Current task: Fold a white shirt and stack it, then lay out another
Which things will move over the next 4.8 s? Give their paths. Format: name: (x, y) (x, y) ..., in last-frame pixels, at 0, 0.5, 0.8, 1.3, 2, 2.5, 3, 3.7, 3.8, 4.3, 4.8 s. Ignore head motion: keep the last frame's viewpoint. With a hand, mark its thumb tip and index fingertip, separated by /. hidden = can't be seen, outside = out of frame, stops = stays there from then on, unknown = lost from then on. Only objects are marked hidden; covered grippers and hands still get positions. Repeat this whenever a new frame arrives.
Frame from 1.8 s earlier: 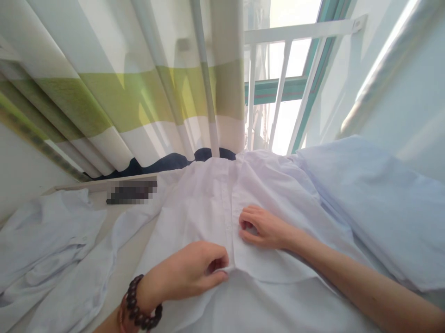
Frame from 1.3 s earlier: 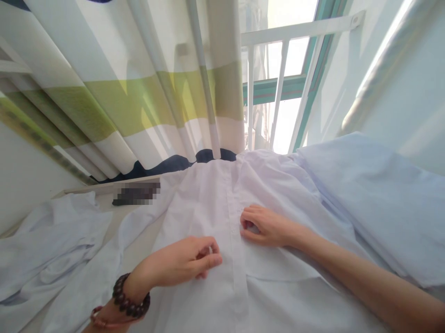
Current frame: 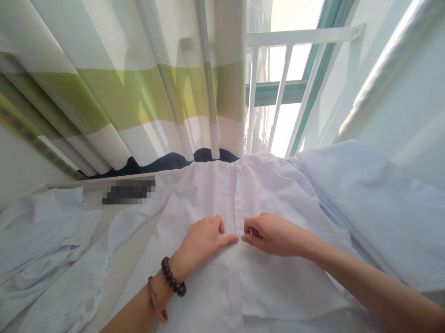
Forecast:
left hand: (237, 236)/(222, 236) (236, 245)/(224, 237) (230, 233)/(223, 235) (232, 232)/(229, 224) (231, 233)/(227, 236) (230, 232)/(228, 236) (230, 232)/(227, 238) (231, 233)/(230, 240) (231, 233)/(231, 240) (230, 234)/(230, 234) (232, 229)/(230, 234)
right hand: (244, 240)/(253, 246) (241, 222)/(248, 231) (245, 222)/(252, 228) (235, 235)/(240, 231) (234, 235)/(239, 236) (235, 234)/(237, 237) (237, 234)/(233, 236) (235, 236)/(237, 240) (237, 236)/(238, 241) (234, 234)/(238, 239) (234, 232)/(233, 235)

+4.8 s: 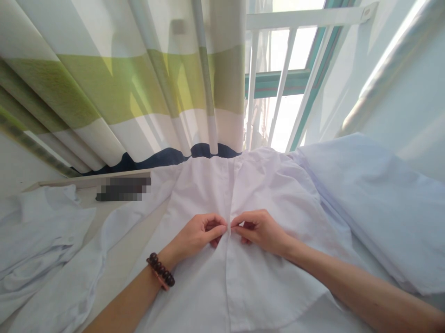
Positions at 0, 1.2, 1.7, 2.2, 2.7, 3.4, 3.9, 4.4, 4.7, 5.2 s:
right hand: (232, 230)/(231, 233) (234, 232)/(232, 235) (236, 233)/(233, 236) (237, 230)/(239, 236) (237, 232)/(236, 237) (234, 233)/(235, 238) (235, 233)/(240, 241) stops

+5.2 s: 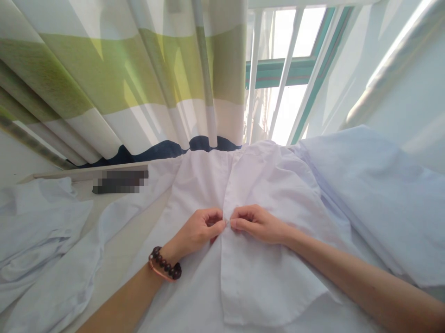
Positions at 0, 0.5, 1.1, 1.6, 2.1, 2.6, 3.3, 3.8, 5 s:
white button-up shirt: (229, 239) (230, 238) (230, 239) (230, 238) (231, 235) (232, 229) (231, 232) stops
left hand: (227, 223)/(224, 232) (234, 228)/(236, 225) (224, 213)/(220, 217) (220, 205)/(219, 216) unknown
right hand: (232, 224)/(237, 235) (237, 199)/(240, 207) (241, 212)/(237, 208) (240, 199)/(240, 202) (239, 195)/(240, 212) (237, 196)/(243, 197) (232, 207)/(234, 209) (232, 210)/(236, 210) (230, 213)/(233, 216)

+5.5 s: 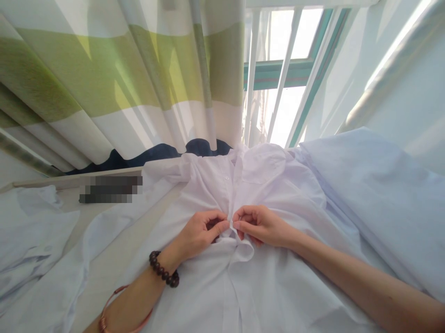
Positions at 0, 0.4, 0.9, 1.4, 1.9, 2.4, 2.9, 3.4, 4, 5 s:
white button-up shirt: (234, 247) (235, 246) (236, 246) (236, 248) (235, 248) (235, 249) (234, 248) (240, 259) (234, 253) (234, 242)
left hand: (231, 223)/(228, 231) (231, 223)/(229, 231) (227, 216)/(228, 215) (230, 220)/(231, 223) (230, 218)/(230, 226) (231, 214)/(229, 224) (221, 221)/(221, 205) (227, 246)/(217, 215) (220, 205)/(218, 190) (219, 207)/(222, 206)
right hand: (233, 226)/(235, 229) (234, 227)/(237, 232) (236, 219)/(240, 226) (235, 223)/(237, 229) (233, 219)/(237, 227) (233, 215)/(239, 226) (243, 223)/(237, 204) (266, 273)/(257, 234) (229, 207)/(234, 186) (227, 205)/(233, 209)

